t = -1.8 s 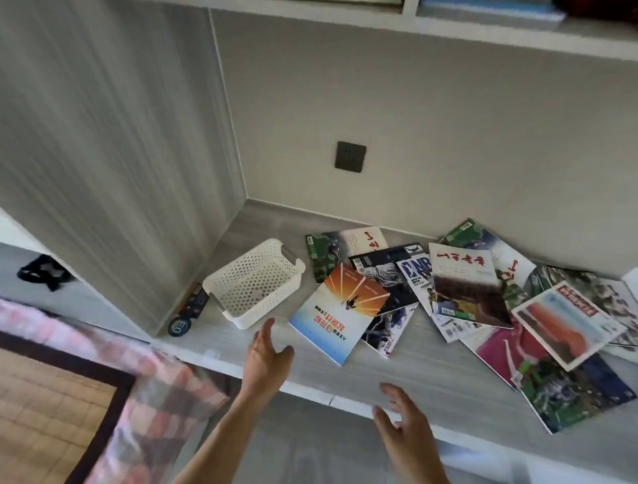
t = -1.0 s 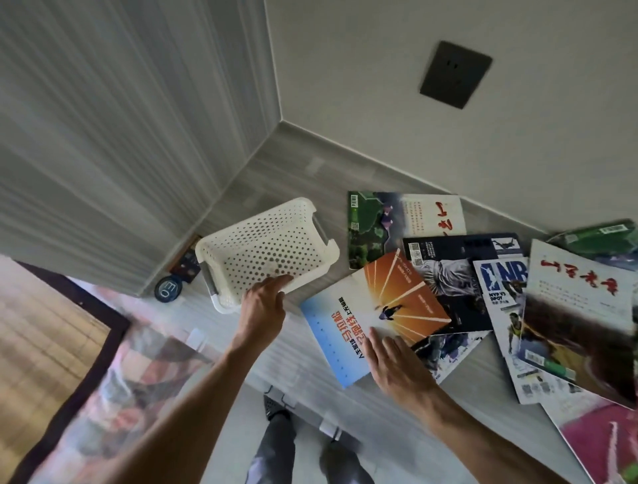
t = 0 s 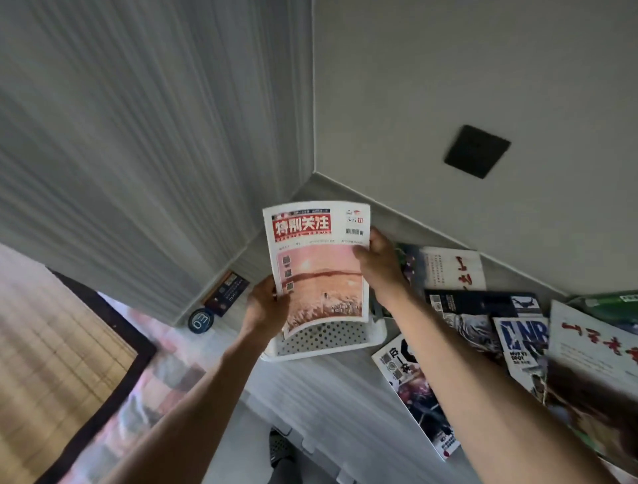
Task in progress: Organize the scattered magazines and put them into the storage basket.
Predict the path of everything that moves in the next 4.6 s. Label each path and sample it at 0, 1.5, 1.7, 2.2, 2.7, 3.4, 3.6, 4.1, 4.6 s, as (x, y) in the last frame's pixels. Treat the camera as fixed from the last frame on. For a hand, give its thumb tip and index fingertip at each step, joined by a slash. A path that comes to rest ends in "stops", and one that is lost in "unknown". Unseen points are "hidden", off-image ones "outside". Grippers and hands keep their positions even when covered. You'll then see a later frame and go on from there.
small magazine with peach landscape cover and orange-blue back: (320, 267) (279, 276) (279, 276) (279, 276) (279, 276) hidden hidden hidden hidden
navy NBA magazine with Wolves player: (478, 321) (475, 419) (483, 406) (406, 316) (304, 265) (314, 286) stops
white NBA magazine with large red 3: (424, 394) (424, 394) (424, 394) (424, 394) (424, 394) (439, 372) (445, 397) (460, 411) (410, 357)
left hand: (285, 295)/(297, 282) (438, 389)/(436, 381) (427, 394)/(429, 395) (342, 336)/(351, 316) (258, 283)/(264, 271) (386, 381)/(396, 363) (402, 405)/(405, 365) (424, 397)/(429, 405) (344, 363)/(349, 374)
right hand: (354, 250)/(345, 233) (483, 464)/(488, 454) (483, 441)/(490, 437) (460, 318)/(461, 310) (361, 259)/(358, 265) (409, 440)/(434, 397) (417, 478)/(435, 426) (473, 423)/(491, 397) (454, 360)/(452, 357)

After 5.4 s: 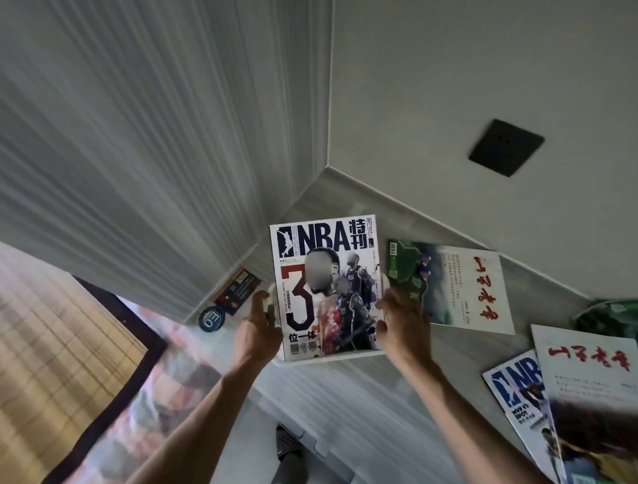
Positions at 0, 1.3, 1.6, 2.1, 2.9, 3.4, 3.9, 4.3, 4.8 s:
white NBA magazine with large red 3: (328, 287) (347, 297) (347, 297) (347, 297) (347, 297) hidden hidden hidden hidden
white and brown magazine with red calligraphy: (590, 404) (605, 415) (586, 459) (524, 426) (333, 269) (336, 294) (358, 311) stops
white NBA magazine with blue title and several players: (525, 404) (525, 404) (525, 404) (525, 404) (525, 404) (525, 404) (575, 430) (587, 454) (506, 465)
left hand: (274, 322)/(272, 298) (495, 459)/(515, 448) (549, 456)/(518, 426) (487, 441)/(487, 434) (278, 271)/(285, 262) (282, 295)/(278, 281) (470, 445)/(476, 421) (517, 463)/(514, 452) (459, 445)/(482, 435)
right hand: (384, 324)/(379, 303) (568, 471)/(590, 470) outside (547, 447)/(537, 427) (386, 266)/(381, 269) (390, 299)/(395, 293) outside/(572, 458) (544, 476)/(538, 460) (540, 457)/(554, 439)

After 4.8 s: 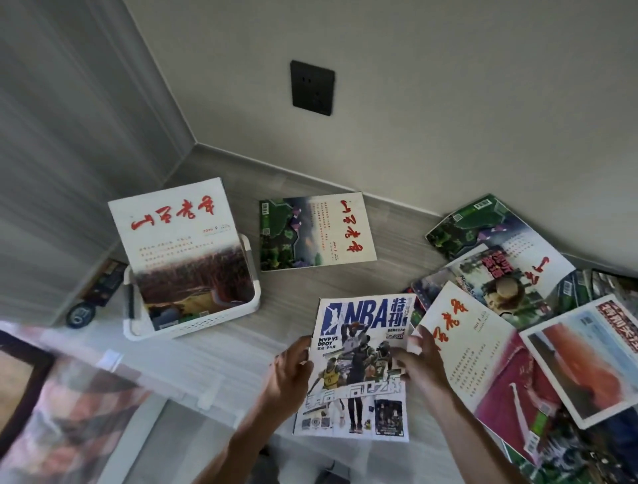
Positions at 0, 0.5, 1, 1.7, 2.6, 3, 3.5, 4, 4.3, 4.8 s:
white NBA magazine with blue title and several players: (357, 366) (325, 313) (195, 189) (212, 258) (171, 246) (171, 246) (171, 246) (171, 246) (171, 246) hidden
white and magenta magazine with red calligraphy: (488, 369) (488, 369) (488, 369) (488, 369) (483, 362) (407, 377) (350, 312) (205, 232) (158, 210) (176, 256)
left hand: (306, 359)/(322, 344) (248, 326)/(249, 328) (85, 202)/(83, 191) (125, 269)/(129, 261) (367, 365)/(377, 362) (408, 405)/(403, 350) (303, 336)/(309, 322) (128, 259)/(129, 255) (89, 237)/(94, 231) (134, 283)/(116, 272)
right hand: (381, 350)/(399, 334) (357, 310)/(352, 309) (219, 175)/(201, 179) (235, 231)/(232, 224) (450, 394)/(458, 369) (404, 347)/(402, 341) (383, 319)/(384, 307) (271, 231)/(273, 229) (218, 207)/(214, 210) (251, 269)/(248, 265)

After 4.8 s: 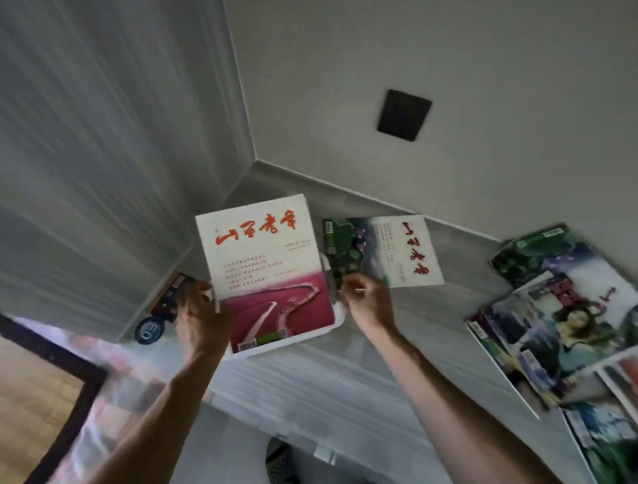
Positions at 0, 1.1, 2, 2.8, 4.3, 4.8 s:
white and magenta magazine with red calligraphy: (267, 274) (255, 206) stops
magazine with woman on cover and pink title: (558, 331) (522, 341) (413, 344) (280, 273) (303, 322) (303, 322)
white and purple magazine with red calligraphy and street lamps: (503, 359) (503, 359) (503, 359) hidden (491, 417) (498, 334)
left hand: (227, 300)/(212, 288) (447, 371)/(450, 358) (370, 354)/(373, 363) (221, 297)/(228, 295) (458, 380)/(460, 379) (438, 348)/(448, 332)
right hand: (341, 291)/(339, 286) (527, 414)/(517, 391) (462, 364)/(457, 369) (316, 270)/(312, 275) (498, 475)/outside (543, 358)/(535, 353)

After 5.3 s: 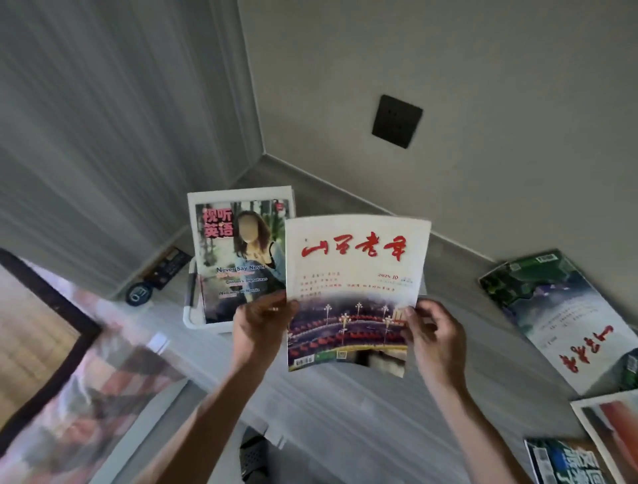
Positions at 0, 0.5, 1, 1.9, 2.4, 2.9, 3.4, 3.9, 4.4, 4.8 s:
white perforated storage basket: (234, 304) (234, 304) (234, 304) (234, 304) (234, 304) (234, 304) (234, 304) (234, 304) (234, 304) (249, 300)
white and purple magazine with red calligraphy and street lamps: (353, 294) (243, 226) (241, 251) (245, 250) (245, 250) (245, 250) (245, 250) (245, 250) (245, 250) hidden
white and green magazine with red calligraphy: (370, 255) (370, 255) (370, 255) (368, 255) (379, 281) (391, 382) (420, 350) (366, 311) (248, 233) (250, 258)
left hand: (290, 301)/(293, 288) (188, 241)/(195, 230) (208, 273)/(203, 257) (322, 361)/(331, 342) (341, 362)/(351, 352) (361, 365)/(349, 349) (366, 337)/(380, 339) (291, 313)/(295, 306) (190, 253)/(196, 250) (195, 318)/(203, 296)
right hand: (401, 304)/(400, 303) (292, 232)/(285, 233) (315, 282)/(315, 275) (376, 289)/(369, 280) (391, 322)/(386, 323) (431, 432)/(427, 411) (452, 345)/(460, 333) (403, 320)/(401, 308) (298, 236)/(295, 239) (304, 312)/(311, 277)

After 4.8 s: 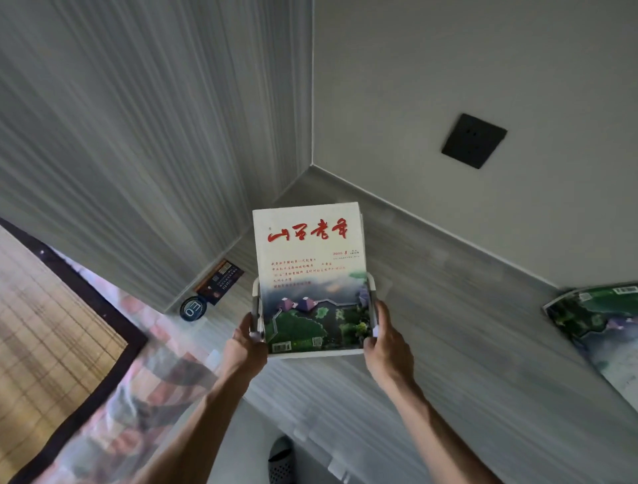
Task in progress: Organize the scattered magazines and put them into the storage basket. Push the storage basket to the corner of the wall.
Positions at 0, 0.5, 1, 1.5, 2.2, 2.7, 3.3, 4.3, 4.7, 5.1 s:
white perforated storage basket: (314, 324) (346, 382) stops
navy NBA magazine with Wolves player: hidden hidden hidden (359, 251) (349, 241) (349, 241) (349, 241) (349, 241) (349, 241) hidden
white and green magazine with red calligraphy: (313, 278) (355, 328) (358, 319) (354, 314) (345, 331) (328, 315) stops
dark blue and green NBA magazine with game scene: outside outside outside outside outside outside outside outside (600, 455) (379, 316)
left hand: (258, 340)/(264, 316) (300, 315)/(282, 278) (336, 295)/(319, 276) (335, 315)/(321, 287) (336, 312)/(317, 282) outside/(551, 464) outside outside (444, 410)/(448, 395) (296, 312)/(302, 298)
right hand: (371, 339)/(378, 303) (404, 328)/(439, 298) (408, 293)/(415, 278) (392, 320)/(401, 293) (425, 342)/(434, 330) outside outside outside (589, 460)/(592, 458) (427, 326)/(426, 325)

